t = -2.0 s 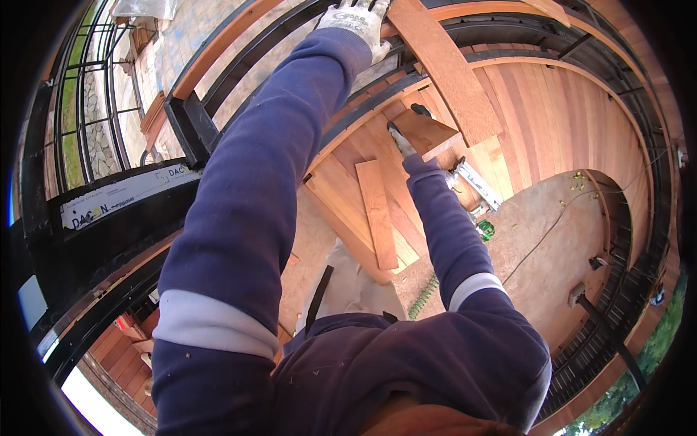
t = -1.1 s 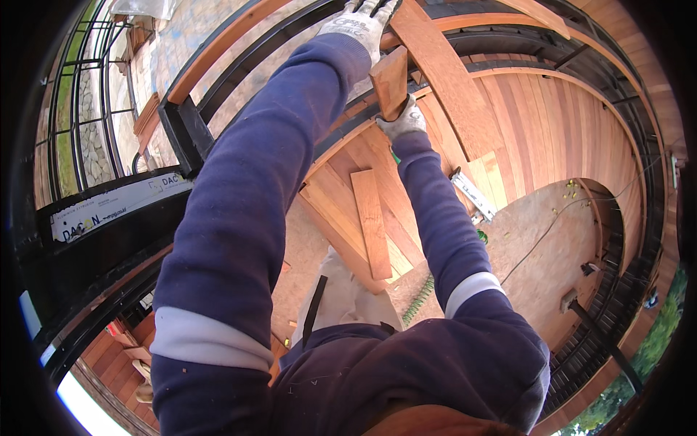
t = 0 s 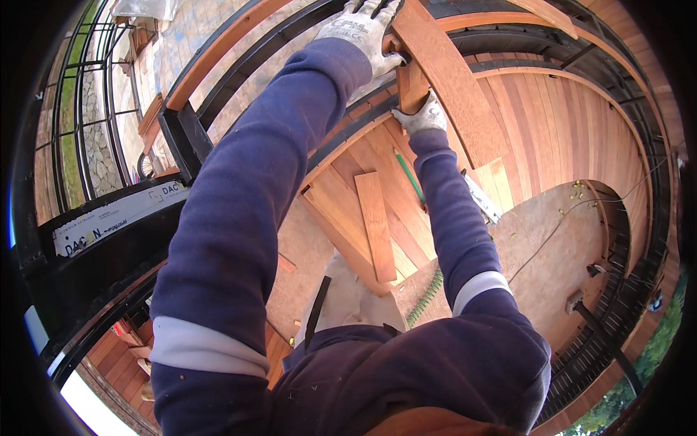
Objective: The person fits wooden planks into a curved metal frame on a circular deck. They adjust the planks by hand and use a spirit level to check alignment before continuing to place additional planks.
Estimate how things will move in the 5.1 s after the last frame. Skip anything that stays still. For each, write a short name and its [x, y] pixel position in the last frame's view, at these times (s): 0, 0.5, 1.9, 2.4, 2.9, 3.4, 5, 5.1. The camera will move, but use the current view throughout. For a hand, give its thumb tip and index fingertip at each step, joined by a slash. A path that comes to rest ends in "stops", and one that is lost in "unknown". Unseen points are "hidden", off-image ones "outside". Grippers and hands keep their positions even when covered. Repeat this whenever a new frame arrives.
long wooden plank: [455, 81] hidden [455, 77] [452, 79] [454, 77] [437, 66] hidden hidden
shorter wooden plank with angled end: [412, 85] [414, 82] [414, 86] [413, 89] [415, 91] [516, 124] [463, 56] [462, 56]
right hand: [393, 111]/[429, 90] [394, 111]/[429, 91] [397, 115]/[425, 99] [397, 118]/[428, 96] [397, 119]/[430, 100] [496, 181]/[524, 165] [487, 68]/[486, 52] [486, 68]/[485, 52]

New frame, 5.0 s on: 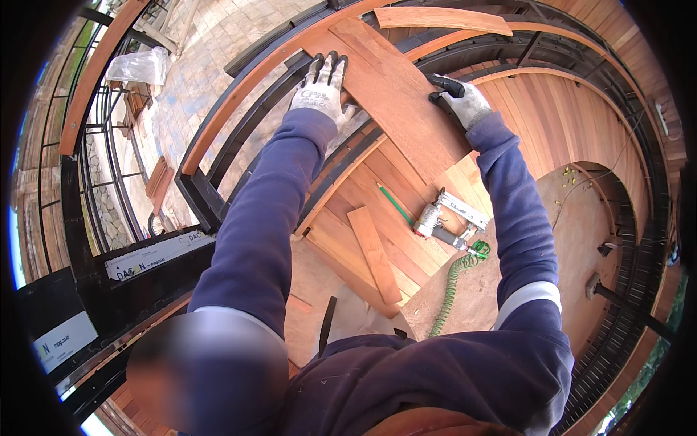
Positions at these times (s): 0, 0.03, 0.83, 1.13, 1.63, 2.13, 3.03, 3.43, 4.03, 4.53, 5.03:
long wooden plank: hidden hidden [385, 103] [388, 104] [392, 106] [402, 114] stops
shorter wooden plank with angled end: [412, 89] [411, 89] [410, 87] [410, 86] [513, 128] [435, 161] [409, 168] [403, 155] [376, 116] [372, 110] [373, 109]
right hand: [433, 94]/[430, 79] [432, 94]/[430, 79] [437, 91]/[434, 77] [435, 90]/[433, 76] [486, 153]/[503, 127] [392, 167]/[406, 155] [391, 170]/[405, 154] [379, 156]/[395, 145] [353, 131]/[385, 104] [351, 129]/[385, 99] [352, 128]/[391, 101]

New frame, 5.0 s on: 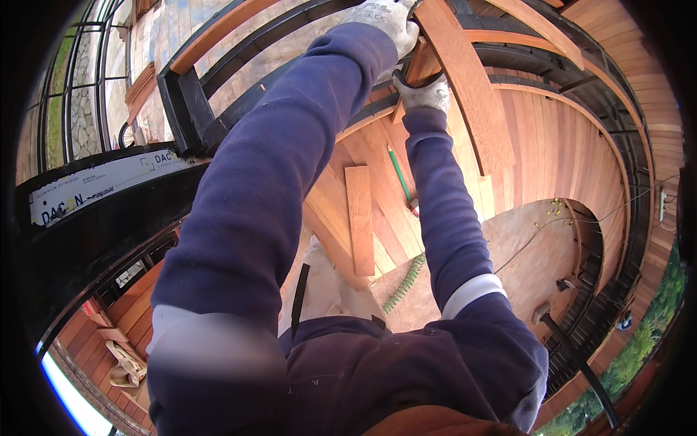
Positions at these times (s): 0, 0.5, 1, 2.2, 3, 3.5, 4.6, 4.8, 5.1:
long wooden plank: [468, 83] [474, 80] [465, 64] [447, 63] [444, 62] [437, 65] [454, 56] [449, 62] [444, 67]
shorter wooden plank with angled end: [419, 68] [424, 71] [420, 73] [405, 73] [396, 67] [401, 73] [417, 93] stops
left hand: [409, 22]/outside [424, 40]/[435, 6] [425, 54]/[440, 13] [410, 53]/[417, 7] [396, 52]/[403, 9] [400, 51]/[406, 6] [423, 55]/[417, 11] [412, 54]/[408, 12] [405, 52]/[402, 11]
right hand: [389, 78]/[441, 68] [392, 77]/[438, 65] [391, 78]/[438, 62] [392, 65]/[401, 54] [384, 54]/[396, 43] [382, 76]/[404, 65] [305, 207]/[306, 184] [331, 224]/[337, 213] [356, 216]/[361, 210]

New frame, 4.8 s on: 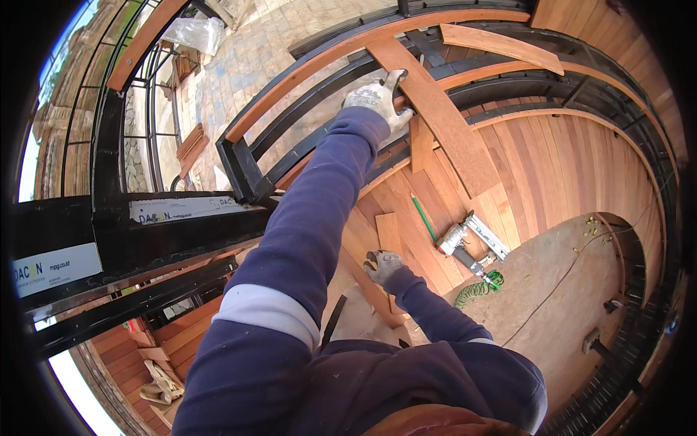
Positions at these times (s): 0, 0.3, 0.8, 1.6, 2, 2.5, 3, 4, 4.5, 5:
long wooden plank: [438, 111] [436, 116] [432, 132] [437, 114] [465, 138] [473, 152] [477, 155] hidden hidden hidden
shorter wooden plank with angled end: [420, 142] [420, 142] [420, 167] [441, 167] [398, 248] [344, 245] [319, 217] [305, 200] [305, 201] [310, 205]
left hand: [407, 111]/[398, 77] [402, 111]/[394, 76] [396, 108]/[393, 70] [402, 100]/[397, 65] [409, 97]/[393, 62] [416, 99]/[404, 63] [418, 101]/[405, 65] [411, 79]/[405, 43] [408, 81]/[403, 50] [403, 83]/[399, 53]
right hand: [365, 265]/[371, 255] [387, 257]/[392, 253] [405, 174]/[429, 158] [465, 155]/[468, 149] [379, 249]/[398, 229] [333, 251]/[351, 227] [311, 230]/[334, 197] [296, 213]/[320, 182] [294, 212]/[318, 183] [309, 223]/[342, 192]

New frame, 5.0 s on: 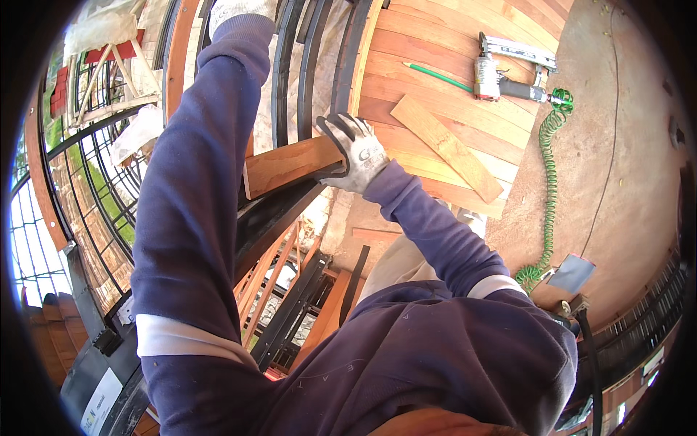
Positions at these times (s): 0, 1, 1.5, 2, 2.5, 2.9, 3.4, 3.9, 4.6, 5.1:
long wooden plank: hidden [463, 70] [314, 158] [269, 163] [275, 158] [283, 138] [280, 134] [289, 124] [295, 112] [384, 66]
shorter wooden plank with angled end: [301, 161] [322, 158] [313, 131] [310, 130] [306, 134] [306, 131] [304, 133] [307, 129] [334, 124] [335, 124]
left hand: outside [372, 168]/[363, 160] [323, 124]/[318, 123] [331, 120]/[326, 118] [336, 125]/[327, 122] [347, 137]/[325, 127] [346, 137]/[321, 127] [349, 136]/[326, 124] [331, 128]/[331, 139] [307, 133]/[325, 121]
right hand: [322, 178]/[322, 120] [561, 162]/[544, 139] [429, 175]/[414, 164] [357, 177]/[354, 163] [363, 178]/[359, 164] [367, 153]/[369, 137] [366, 146]/[365, 138] [377, 129]/[372, 122] [382, 155]/[382, 115] [516, 201]/[502, 161]

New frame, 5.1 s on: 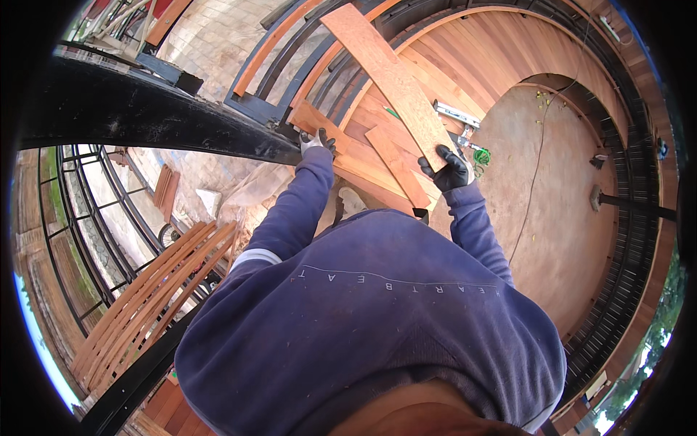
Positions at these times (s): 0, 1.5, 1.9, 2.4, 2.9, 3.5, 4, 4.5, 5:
long wooden plank: [396, 83] [591, 225] [595, 168] [595, 123] [592, 83] [581, 73] [577, 70] [573, 60] [570, 59]
shorter wooden plank with angled end: [325, 131] [459, 149] [502, 108] [524, 43] [518, 6] outside outside outside outside
left hand: [306, 128]/[316, 128] [459, 138]/[451, 126] [503, 100]/[499, 97] [524, 40]/[519, 35] [517, 3]/outside outside outside outside outside
right hand: [444, 151]/[437, 138] [575, 264]/[571, 250] [588, 193]/[588, 186] [594, 143]/[594, 141] [599, 105]/[600, 101] [593, 94]/[594, 92] [590, 89]/[591, 88] [585, 80]/[587, 76] [583, 81]/[584, 77]

